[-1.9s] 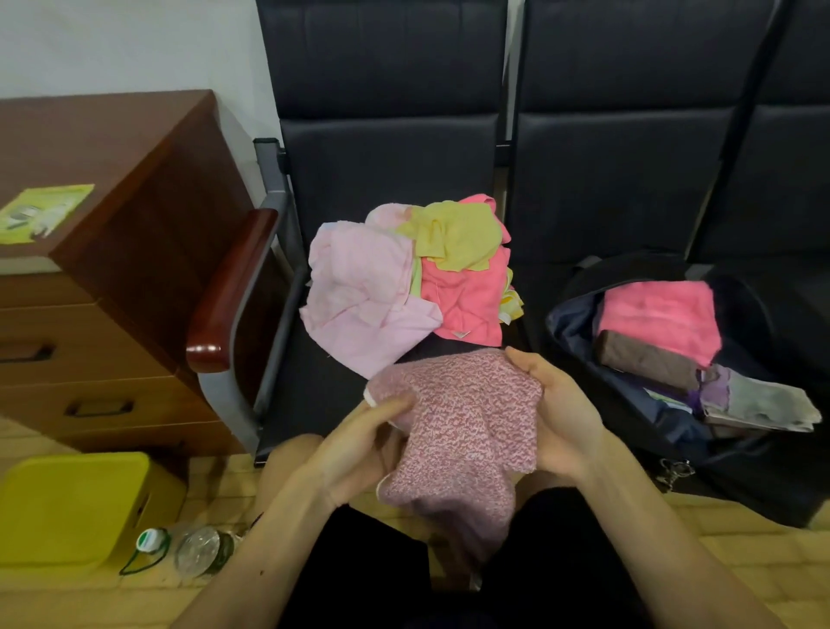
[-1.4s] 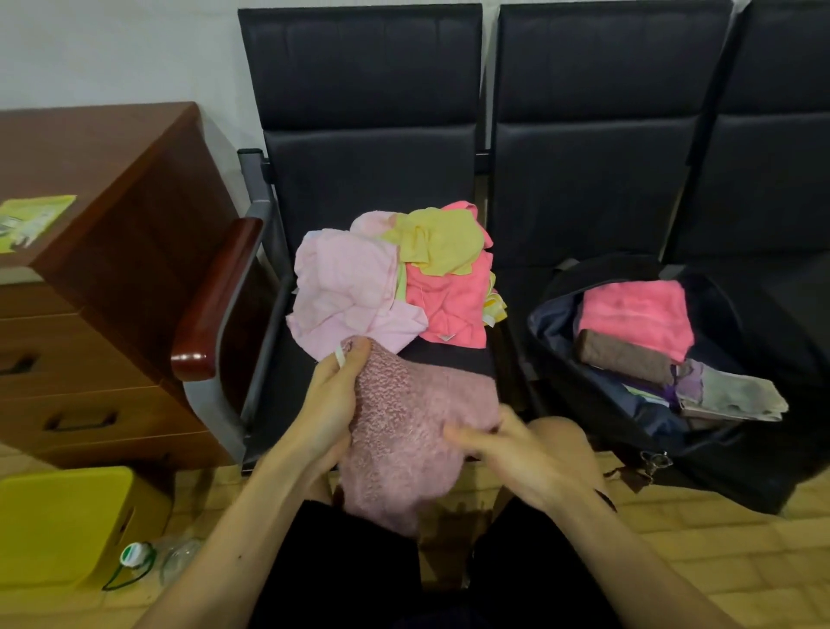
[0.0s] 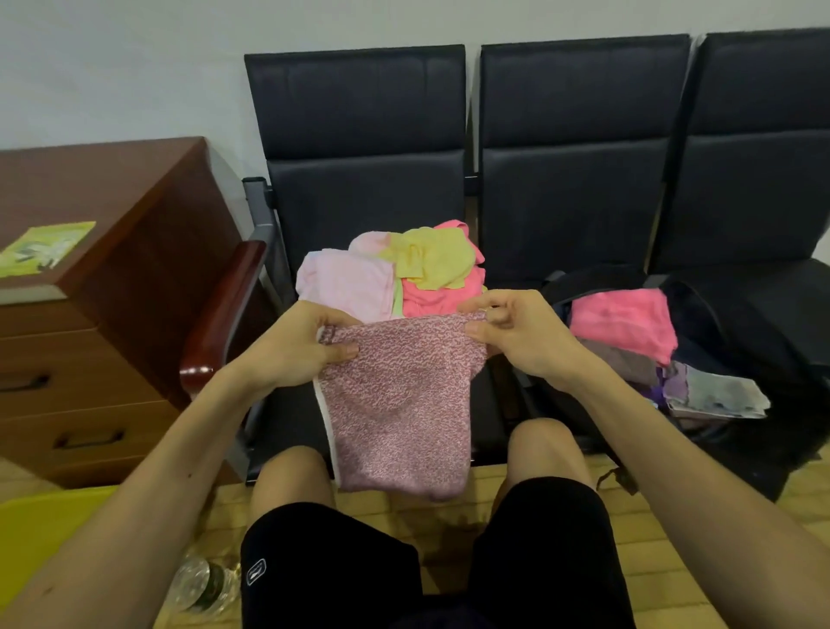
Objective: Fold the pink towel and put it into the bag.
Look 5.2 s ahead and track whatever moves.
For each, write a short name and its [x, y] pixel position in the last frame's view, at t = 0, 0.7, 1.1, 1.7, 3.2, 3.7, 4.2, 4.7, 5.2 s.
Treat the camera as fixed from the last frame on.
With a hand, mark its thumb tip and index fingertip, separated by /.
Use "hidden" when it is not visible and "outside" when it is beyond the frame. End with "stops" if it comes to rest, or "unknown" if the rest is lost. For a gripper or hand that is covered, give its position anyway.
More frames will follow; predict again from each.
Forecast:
speckled pink towel with white trim: [399, 402] [405, 397] [394, 426] [443, 450] [456, 415] [450, 412] [608, 423] [717, 344] [702, 290]
left hand: [358, 348]/[375, 338] [372, 327]/[368, 332] [361, 289]/[369, 291] [357, 361]/[410, 370] [351, 276]/[371, 299] unknown
right hand: [466, 325]/[455, 310] [494, 290]/[484, 317] [452, 394]/[434, 381] [446, 353]/[428, 360] [540, 304]/[516, 293] [617, 310]/[523, 338] [637, 428]/[619, 389] [702, 370]/[699, 356] [710, 312]/[689, 341]

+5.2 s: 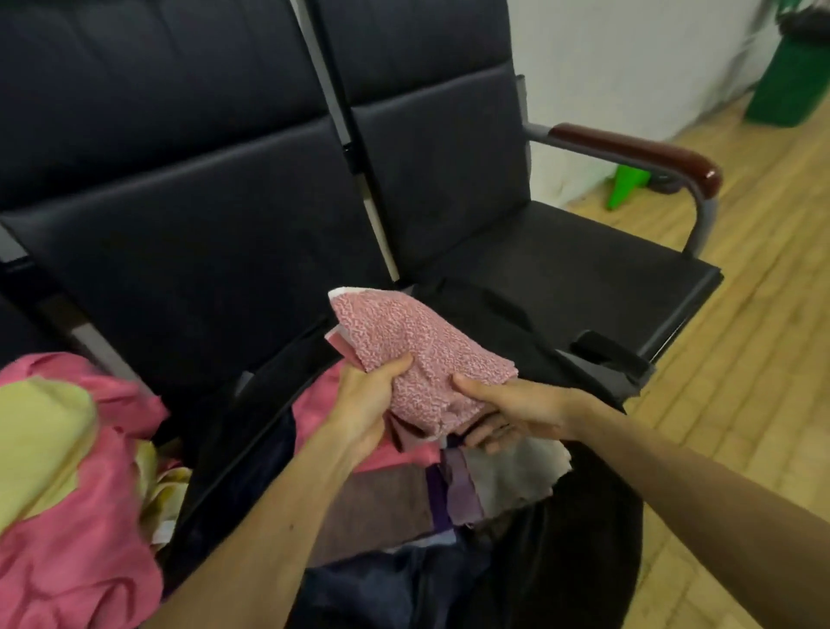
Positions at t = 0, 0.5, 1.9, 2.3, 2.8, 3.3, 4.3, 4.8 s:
speckled pink towel with white trim: [418, 361] [415, 373] [460, 407] [461, 437] stops
left hand: [414, 360]/[405, 339] [419, 376]/[417, 356] [419, 386]/[438, 377] outside outside outside unknown
right hand: [449, 376]/[448, 413] [469, 311]/[496, 301] [452, 401]/[449, 377] outside outside outside unknown

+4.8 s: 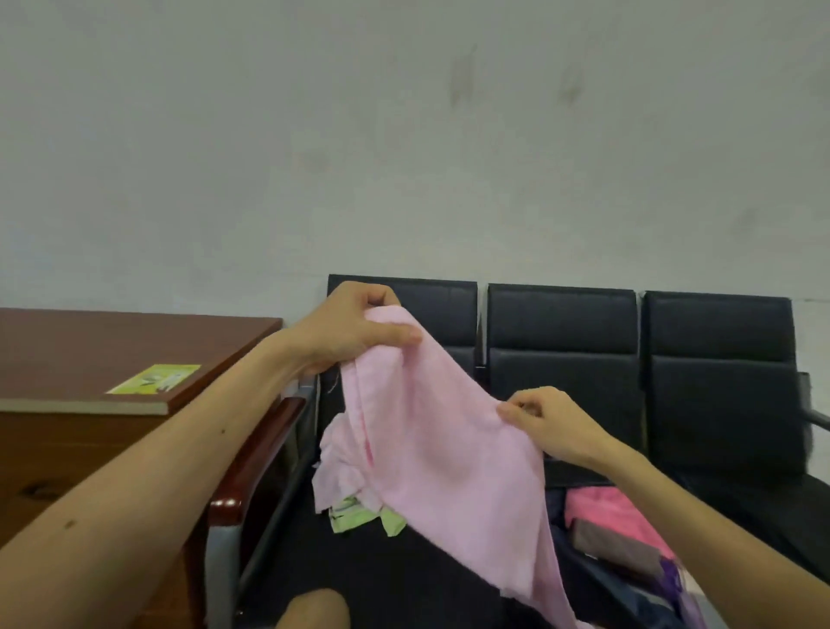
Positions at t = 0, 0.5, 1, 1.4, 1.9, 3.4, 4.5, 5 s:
light pink towel: [454, 460] [413, 448] [455, 432] [438, 449] [434, 481] [433, 549] [448, 487] [453, 482]
left hand: [421, 339]/[399, 332] [443, 314]/[457, 275] [397, 343]/[404, 355] [388, 276]/[381, 302] [439, 346]/[450, 361] [421, 473]/[430, 476] [414, 402]/[414, 386] [418, 426]/[418, 406]
right hand: [496, 405]/[502, 430] [400, 331]/[402, 344] [450, 304]/[461, 329] [503, 281]/[491, 310] [475, 464]/[448, 451] [474, 486]/[451, 541] [473, 427]/[479, 395] [493, 422]/[493, 421]

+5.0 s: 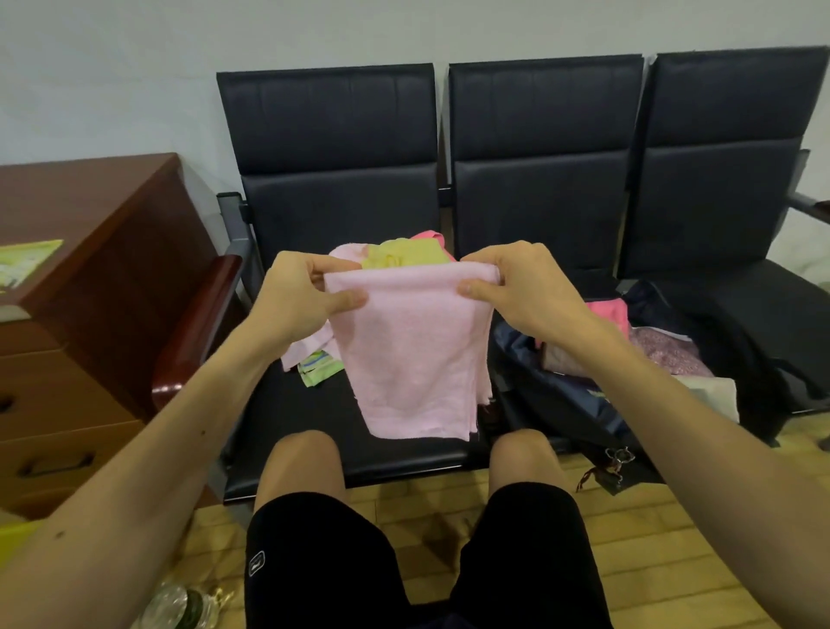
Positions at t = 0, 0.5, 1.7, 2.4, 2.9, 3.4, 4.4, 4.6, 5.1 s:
light pink towel: [415, 350] [419, 361] [418, 427] [425, 375] [431, 346] [429, 351] [585, 406] [624, 429] [673, 344]
left hand: [363, 296]/[359, 268] [374, 297]/[367, 285] [354, 361]/[420, 376] [388, 320]/[383, 288] [383, 310]/[371, 275] [381, 312]/[377, 303] [568, 400]/[570, 399] [605, 399]/[596, 380] [656, 324]/[645, 305]
right hand: [459, 280]/[461, 278] [475, 293]/[490, 300] [439, 368]/[430, 370] [448, 344]/[458, 307] [474, 313]/[478, 286] [476, 326]/[488, 314] [630, 363]/[618, 359] [673, 394]/[663, 392] [705, 318]/[706, 317]

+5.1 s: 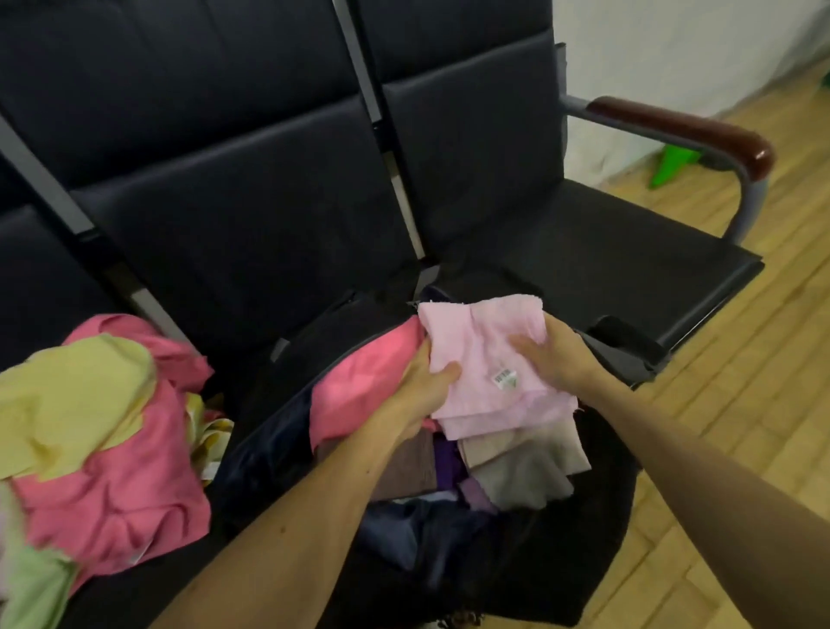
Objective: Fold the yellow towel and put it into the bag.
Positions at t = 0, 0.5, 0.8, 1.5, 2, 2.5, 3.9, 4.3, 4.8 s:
yellow towel: [71, 402] [71, 402] [71, 402] [71, 402] [54, 397] outside outside outside outside
left hand: [456, 359]/[438, 327] [448, 375]/[426, 338] [337, 352]/[339, 339] outside outside/[12, 476] outside unknown
right hand: [509, 330]/[514, 319] [518, 351]/[532, 340] [410, 357]/[429, 340] outside [33, 454]/[48, 461] outside unknown

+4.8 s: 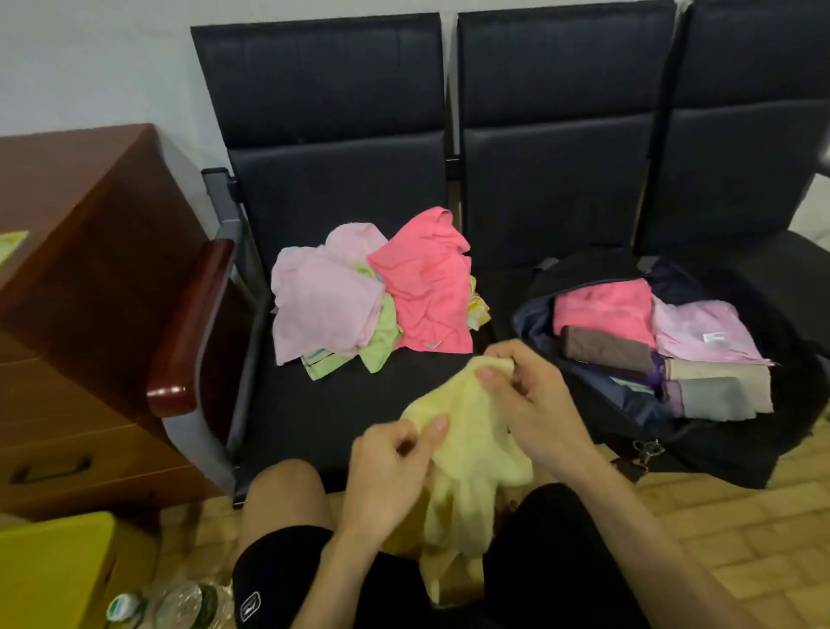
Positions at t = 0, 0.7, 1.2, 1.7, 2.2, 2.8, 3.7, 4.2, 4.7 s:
yellow towel: [463, 454] [425, 423] [397, 382] [433, 389] [421, 416] [417, 427] [418, 437] [392, 427] [386, 359]
left hand: [444, 414]/[429, 459] [442, 323]/[430, 319] [316, 259]/[318, 267] [221, 281]/[268, 284] [270, 323]/[282, 332] [335, 356]/[343, 388] [447, 430]/[435, 388] [381, 332]/[398, 344] [300, 263]/[328, 283]
right hand: [479, 368]/[479, 374] [417, 371]/[436, 282] [511, 336]/[506, 339] [551, 220]/[568, 255] [530, 304]/[533, 326] [492, 360]/[491, 388] [429, 389]/[421, 389] [432, 385]/[455, 357] [449, 239]/[433, 232]

